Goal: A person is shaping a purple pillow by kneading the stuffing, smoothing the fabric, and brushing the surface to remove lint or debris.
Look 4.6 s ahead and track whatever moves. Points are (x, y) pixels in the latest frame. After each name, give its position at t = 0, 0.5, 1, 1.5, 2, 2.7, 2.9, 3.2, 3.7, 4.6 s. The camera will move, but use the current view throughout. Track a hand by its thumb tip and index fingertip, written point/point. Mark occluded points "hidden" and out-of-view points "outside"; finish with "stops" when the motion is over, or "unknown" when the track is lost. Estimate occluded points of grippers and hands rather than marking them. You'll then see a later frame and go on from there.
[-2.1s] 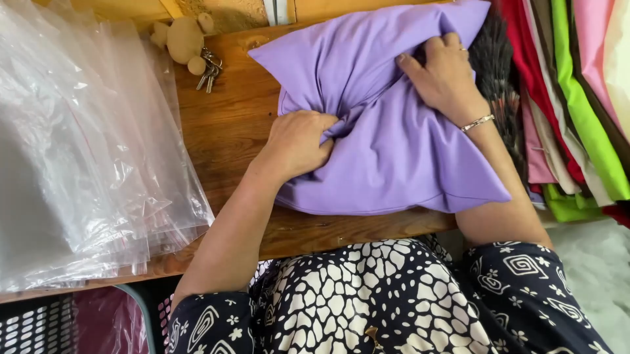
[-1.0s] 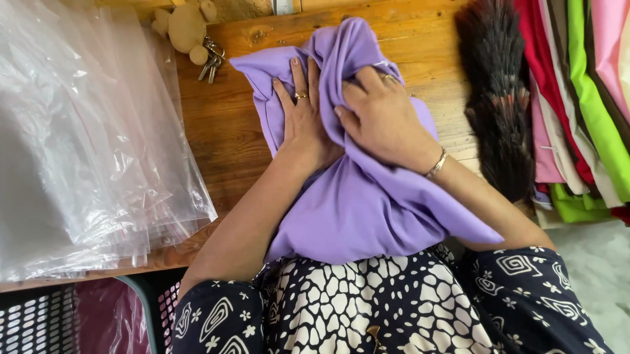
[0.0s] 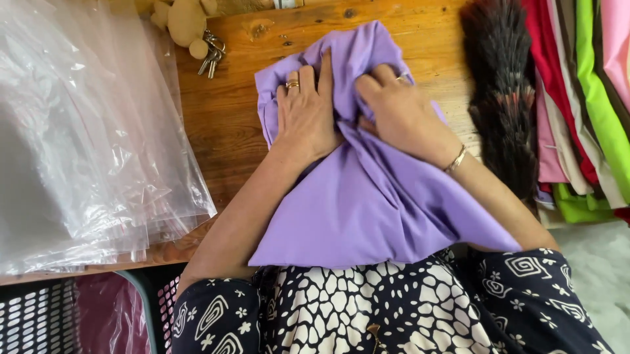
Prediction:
purple pillow: (354, 152) (366, 124) (386, 101) (348, 128) (363, 115) (373, 117) (360, 125) (376, 107) (365, 112) (365, 107)
left hand: (351, 128)/(325, 54) (298, 68)/(275, 64) (344, 140)/(307, 149) (344, 108)/(329, 63) (352, 110)/(330, 65) (321, 106)/(312, 71) (316, 101)/(310, 88) (313, 86)/(297, 76) (337, 105)/(335, 93) (347, 127)/(341, 112)
right hand: (365, 111)/(371, 96) (449, 48)/(458, 51) unknown

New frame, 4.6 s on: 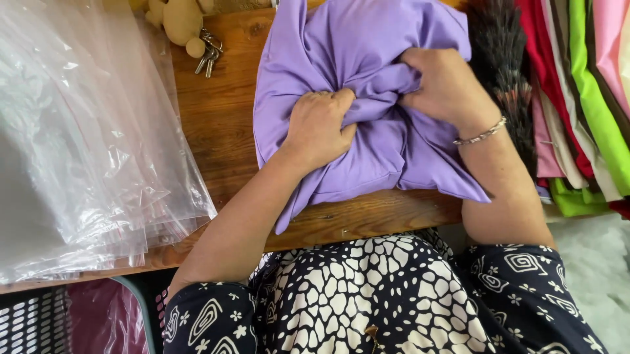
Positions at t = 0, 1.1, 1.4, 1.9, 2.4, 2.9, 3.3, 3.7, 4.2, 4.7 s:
purple pillow: (366, 103) (353, 87) (343, 81) (361, 86) (366, 103) (352, 116) (351, 122) (348, 117) (351, 123) (356, 123)
left hand: (348, 123)/(343, 109) (334, 101)/(326, 94) (382, 132)/(338, 71) (357, 127)/(336, 92) (350, 144)/(339, 129) (363, 125)/(326, 46) (311, 97)/(301, 87) (351, 96)/(291, 27) (332, 84)/(305, 72) (348, 73)/(328, 27)
right hand: (409, 96)/(407, 74) (405, 112)/(417, 25) (407, 112)/(385, 68) (424, 114)/(425, 39) (417, 123)/(424, 97) (385, 112)/(384, 73) (397, 94)/(434, 91) (374, 95)/(376, 47) (397, 79)/(433, 75) (366, 81)/(369, 31)

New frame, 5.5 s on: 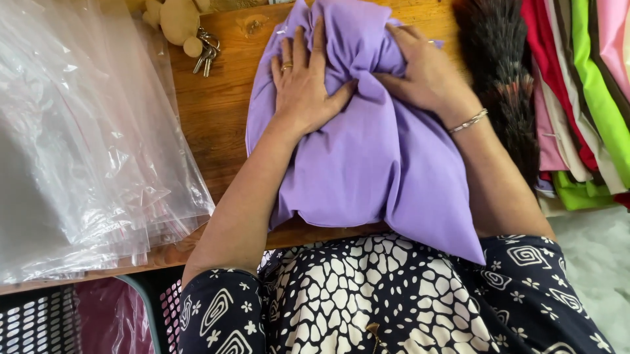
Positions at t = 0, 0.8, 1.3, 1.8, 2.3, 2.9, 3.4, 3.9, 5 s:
purple pillow: (359, 123) (357, 119) (371, 104) (396, 105) (367, 112) (379, 128) (357, 145) (351, 153) (374, 105)
left hand: (355, 82)/(315, 21) (333, 96)/(312, 59) (306, 62)/(275, 50) (366, 135)/(356, 140) (351, 104)/(336, 60) (330, 76)/(314, 68) (342, 104)/(336, 80) (348, 102)/(319, 61) (325, 94)/(301, 102)
right hand: (372, 75)/(385, 24) (403, 100)/(402, 83) (505, 89)/(492, 46) (511, 8)/outside (352, 103)/(344, 75) (437, 28)/outside (386, 77)/(371, 60) (356, 97)/(323, 82) (429, 30)/outside

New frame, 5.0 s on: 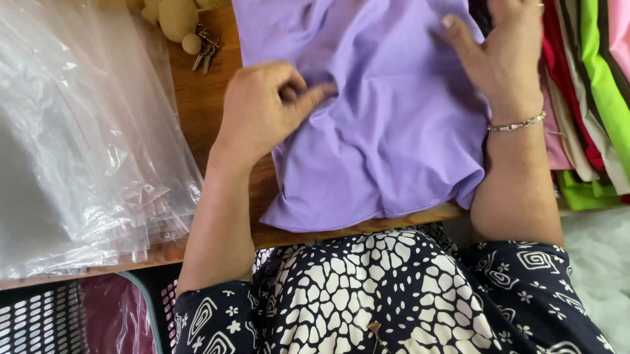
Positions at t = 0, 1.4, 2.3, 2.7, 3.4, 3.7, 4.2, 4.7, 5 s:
purple pillow: (374, 103) (381, 123) (362, 139) (358, 149) (351, 158) (365, 144) (359, 150) (368, 125) (364, 140)
left hand: (324, 93)/(300, 101) (332, 95)/(314, 76) (328, 70)/(304, 51) (320, 99)/(318, 77) (339, 89)/(333, 98) (314, 78)/(313, 59) (366, 100)/(347, 81) (317, 63)/(281, 36) (349, 96)/(330, 54)
right hand: (432, 26)/outside (398, 46)/(421, 9) (377, 91)/(379, 26) (378, 75)/(375, 47) (364, 109)/(366, 77) (403, 62)/(425, 40) (362, 111)/(379, 71) (427, 62)/(444, 56) (405, 101)/(391, 71)

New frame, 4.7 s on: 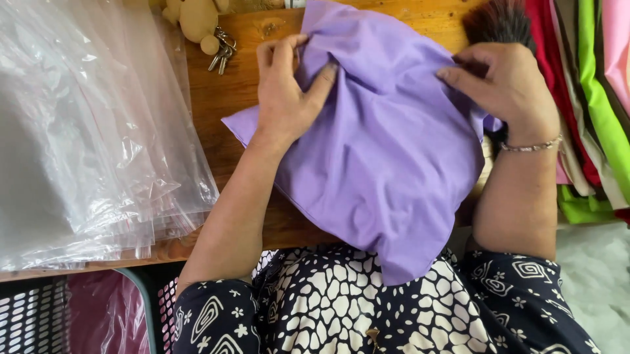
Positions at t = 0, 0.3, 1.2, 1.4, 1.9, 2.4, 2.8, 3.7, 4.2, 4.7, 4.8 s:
purple pillow: (379, 133) (374, 147) (381, 108) (376, 100) (378, 106) (358, 99) (363, 121) (337, 137) (351, 127) (354, 121) (353, 120)
left hand: (335, 70)/(301, 42) (362, 103)/(346, 63) (322, 81)/(310, 61) (355, 106)/(288, 20) (350, 118)/(333, 90) (369, 179)/(368, 129) (289, 140)/(304, 135) (335, 158)/(304, 102) (354, 162)/(328, 109) (361, 83)/(347, 36) (360, 82)/(344, 38)
right hand: (439, 75)/(454, 71) (415, 111)/(403, 83) (442, 66)/(448, 46) (461, 70)/(492, 24) (438, 112)/(451, 85) (396, 179)/(394, 140) (444, 162)/(435, 152) (362, 169)/(377, 109) (370, 158)/(383, 112) (366, 96)/(379, 52) (364, 82)/(378, 41)

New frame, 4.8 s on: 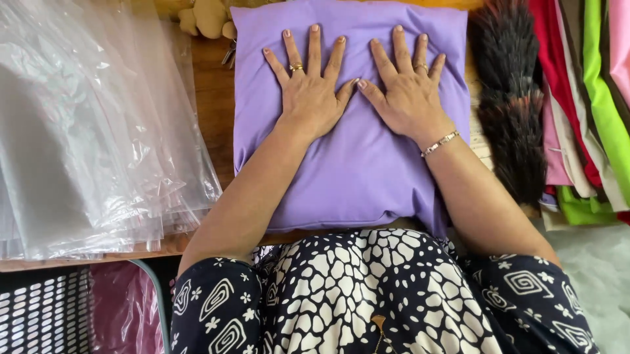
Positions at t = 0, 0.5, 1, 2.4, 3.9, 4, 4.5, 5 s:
dark feather duster: (510, 102) (510, 102) (510, 96) (342, 117) (447, 51) (366, 128) (389, 63) (453, 44)
left hand: (355, 81)/(339, 37) (354, 91)/(344, 48) (358, 95)/(339, 51) (411, 213)/(421, 186) (413, 210)/(427, 175) (412, 209)/(422, 181) (413, 211)/(426, 176) (413, 209)/(429, 174)
right hand: (359, 81)/(373, 39) (351, 97)/(373, 50) (466, 82)/(488, 57) (382, 110)/(359, 104) (457, 86)/(459, 73) (414, 133)/(405, 122) (427, 101)/(412, 80) (460, 51)/(452, 32)

